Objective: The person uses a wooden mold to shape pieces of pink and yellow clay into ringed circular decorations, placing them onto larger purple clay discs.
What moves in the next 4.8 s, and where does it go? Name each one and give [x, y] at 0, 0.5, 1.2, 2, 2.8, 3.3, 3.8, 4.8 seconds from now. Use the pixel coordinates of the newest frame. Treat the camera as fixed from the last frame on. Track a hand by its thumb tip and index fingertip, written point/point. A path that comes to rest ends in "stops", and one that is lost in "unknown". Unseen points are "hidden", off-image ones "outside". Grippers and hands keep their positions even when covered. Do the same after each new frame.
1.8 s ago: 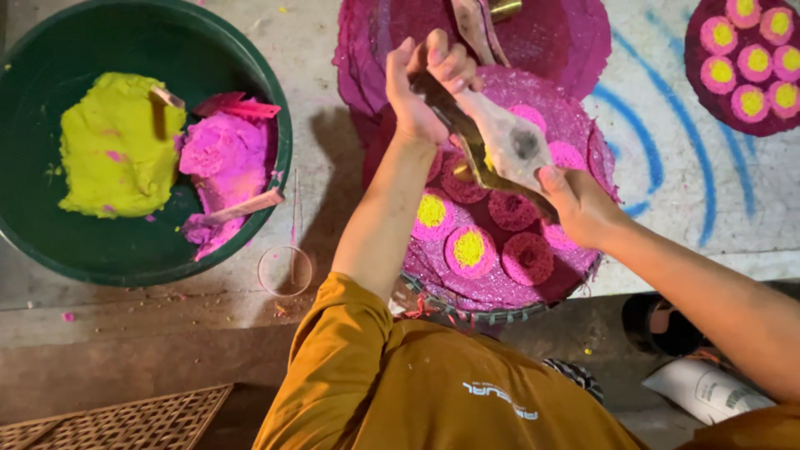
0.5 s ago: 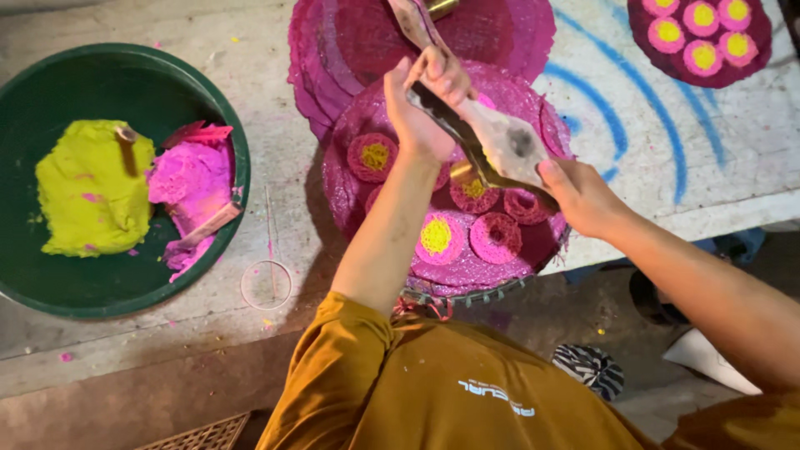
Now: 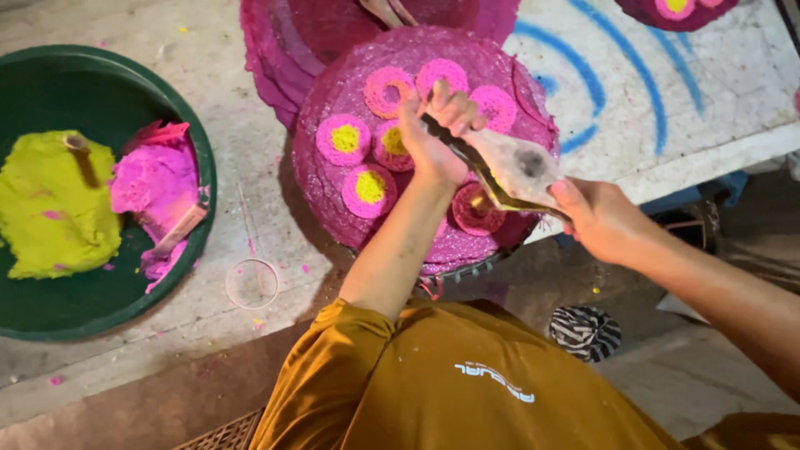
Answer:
wooden dough press with brass nozzle and yellow residue: [512, 169] [515, 148] [543, 130] [526, 85] [590, 72] [504, 237] outside outside
left hand: [412, 88]/[434, 107] [425, 48]/[447, 76] [460, 44]/[472, 65] outside/[455, 21] [501, 94]/[486, 81] [512, 264]/[518, 240] outside/[274, 417] [8, 261]/outside
right hand: [557, 184]/[556, 218] [562, 168]/[554, 208] [582, 145]/[581, 167] [564, 103]/[562, 116] [631, 102]/[612, 129] [580, 274]/[584, 224] outside/[279, 441] [100, 162]/[109, 152]

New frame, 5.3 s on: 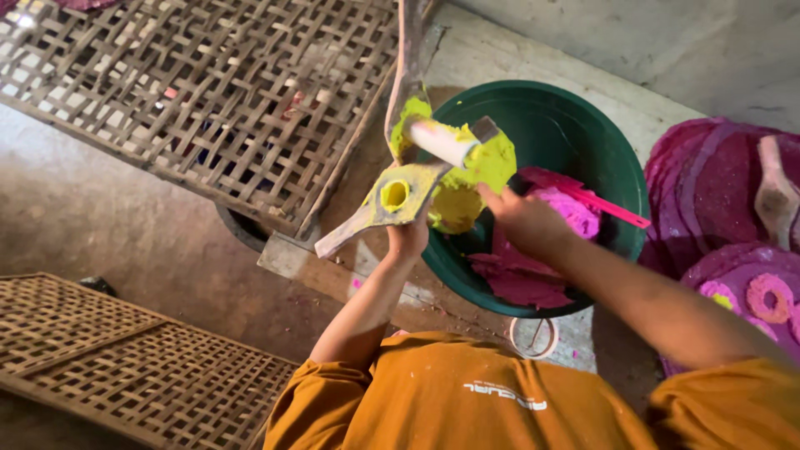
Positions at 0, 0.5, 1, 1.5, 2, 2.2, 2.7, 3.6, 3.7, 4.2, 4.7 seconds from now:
wooden dough press with brass nozzle and yellow residue: [406, 172] [403, 153] [470, 212] [438, 202] [467, 206] [412, 160] [417, 134] [556, 223] [598, 261] outside outside
wooden spatula with yellow dough: [499, 206] [475, 258] [554, 235] [538, 216] [527, 199] [523, 193] [483, 206] [419, 188] stops
left hand: [429, 193]/[409, 168] [423, 173]/[399, 145] [465, 232]/[470, 198] [453, 236]/[447, 187] [477, 218]/[474, 182] [449, 177]/[432, 142] [428, 153]/[404, 109] [501, 284]/[530, 258] [538, 315]/[571, 282] [672, 434]/[666, 396] outside
right hand: [508, 215]/[481, 185] [502, 281]/[481, 258] [585, 245]/[571, 229] [629, 269]/[586, 230] [504, 246]/[501, 229] [577, 231]/[558, 199] [505, 232]/[494, 203] [644, 223]/[594, 150] [740, 256]/[643, 163] outside outside

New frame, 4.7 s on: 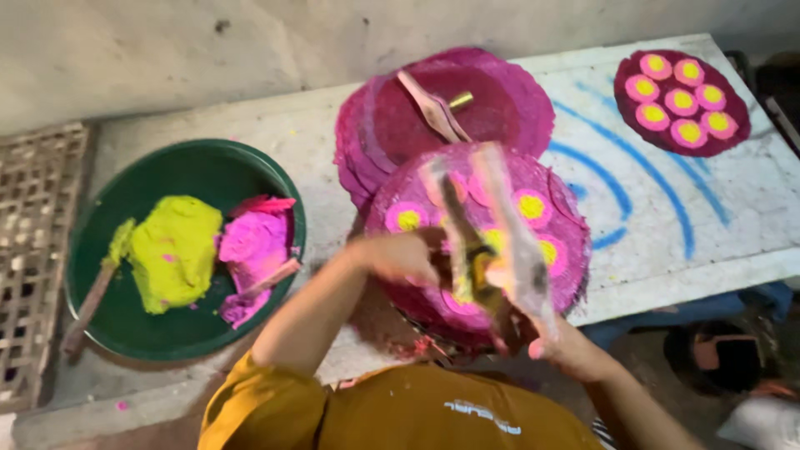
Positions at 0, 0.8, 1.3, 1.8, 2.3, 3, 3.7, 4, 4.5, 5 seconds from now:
wooden dough press with brass nozzle and yellow residue: [498, 256] [645, 246] [481, 246] [441, 228] [465, 201] [436, 185] [369, 129] [370, 141] [368, 133] [368, 133]
purple round mat with ten pink and yellow rings: [481, 238] [474, 247] [487, 256] [487, 256] [487, 256] [487, 256] [487, 256] [487, 256] [489, 261] [499, 258]
small pink dough piece: [459, 185] [438, 200] [438, 209] [438, 216] [438, 223] [438, 223] [438, 223] [438, 223] [440, 219] [452, 217]
left hand: [447, 285]/[473, 243] [396, 272]/[375, 253] [355, 175]/[399, 174] [329, 170]/[356, 178] [342, 140]/[364, 144] [339, 121]/[367, 130] [254, 362]/[260, 361] [359, 324]/[364, 315] [397, 278]/[390, 257] [414, 267]/[406, 262]
right hand: [532, 354]/[499, 290] [612, 323]/[600, 274] [523, 250]/[494, 275] [474, 232]/[490, 271] [510, 206]/[495, 241] [470, 194]/[476, 224] [377, 154]/[409, 127] [391, 161]/[394, 130] [576, 231]/[577, 218] [574, 215]/[583, 210]

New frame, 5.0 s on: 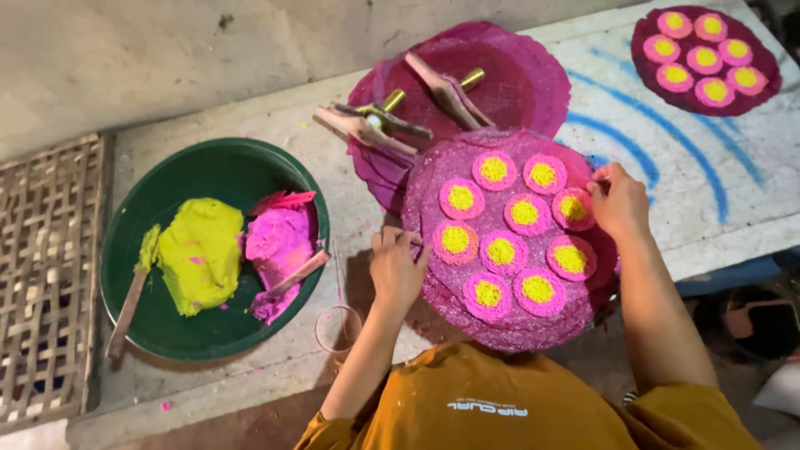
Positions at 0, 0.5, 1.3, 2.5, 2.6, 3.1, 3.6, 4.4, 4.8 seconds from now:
purple round mat with ten pink and yellow rings: [512, 235] [491, 234] [743, 156] [720, 170] stops
small pink dough piece: [461, 198] [459, 195] outside outside outside outside outside outside [798, 145]
plain glossy purple round mat: hidden hidden [647, 201] [647, 201] [647, 201] [647, 201] [647, 201] [647, 201] [546, 238]
left hand: [426, 250]/[418, 245] [426, 220]/[420, 216] [743, 72]/[737, 67] [596, 196]/[589, 182] [590, 200]/[584, 187] [551, 209]/[543, 200] [536, 215]/[529, 208] [520, 222]/[512, 214] [467, 284]/[424, 280]
right hand: [587, 186]/[596, 180] [597, 173]/[598, 172] outside [753, 224]/[758, 213] [739, 213]/[745, 202] [761, 226]/[761, 214] [709, 141]/[711, 118] [749, 137]/[752, 126] [741, 129]/[710, 140]

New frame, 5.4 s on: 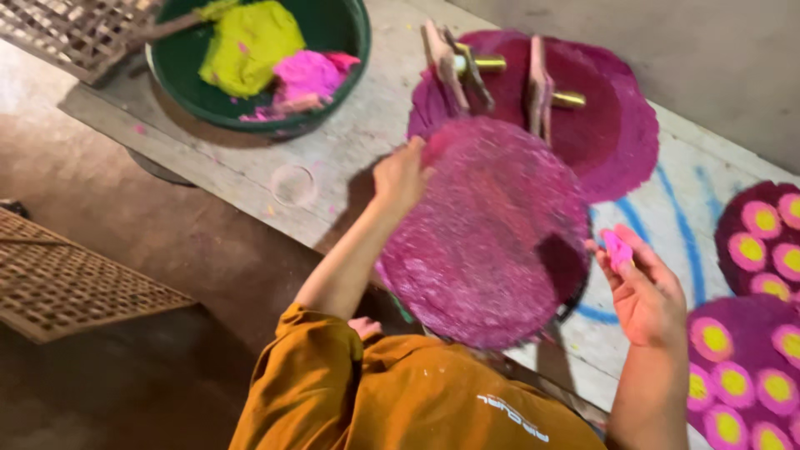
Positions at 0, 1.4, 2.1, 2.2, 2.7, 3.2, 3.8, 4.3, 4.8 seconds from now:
wooden dough press with brass nozzle and yellow residue: [455, 65] [455, 65] [455, 65] [455, 65] [462, 52] [524, 41] [599, 227] [455, 203] [427, 184]
thin pale plastic ring: [292, 185] [292, 185] [292, 185] [292, 185] [292, 185] [278, 185] [416, 197] [396, 185] [396, 185]
small pink dough piece: [616, 249] [197, 127] hidden hidden hidden hidden hidden hidden hidden
plain glossy purple round mat: [485, 231] [474, 209] stops
left hand: [432, 171]/[422, 147] [318, 154]/[349, 140] outside [315, 27]/outside [326, 28]/outside [252, 204]/[266, 189] [389, 209]/[394, 203] [372, 51]/[405, 85] [352, 67]/[376, 95]
right hand: [623, 264]/[616, 235] [433, 173]/[493, 109] [446, 63]/[473, 48] [442, 54]/[464, 38] [440, 87]/[482, 42] [494, 91]/[500, 65] [575, 284]/[543, 239] [494, 227]/[476, 269] [450, 187]/[443, 235]

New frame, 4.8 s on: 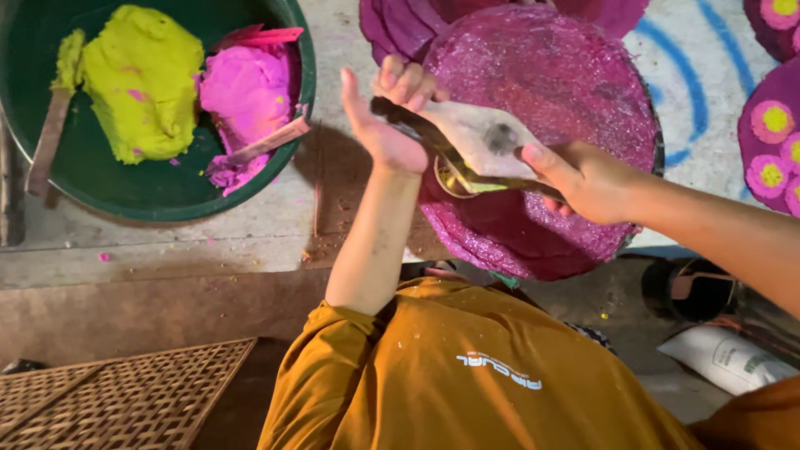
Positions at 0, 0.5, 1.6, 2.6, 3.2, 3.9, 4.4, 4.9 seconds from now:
wooden dough press with brass nozzle and yellow residue: [481, 148] [483, 127] [696, 147] [261, 396] outside [32, 102] [4, 105] [87, 146]
wooden spatula with yellow dough: [54, 122] [54, 122] [54, 122] [54, 122] [68, 106] [85, 86] [87, 112] outside
thin pale plastic ring: [460, 172] [460, 172] [473, 92] [489, 80] stops
left hand: [341, 70]/[386, 87] [354, 49]/[393, 72] [500, 143]/[476, 27] [178, 410]/[201, 354] outside [16, 113]/outside outside [84, 179]/[28, 120]
right hand: [530, 146]/[532, 193] [528, 140]/[533, 154] [737, 211]/[641, 207] outside/[297, 395] outside [139, 96]/[132, 88] [145, 110]/[141, 103] [52, 160]/[13, 138]

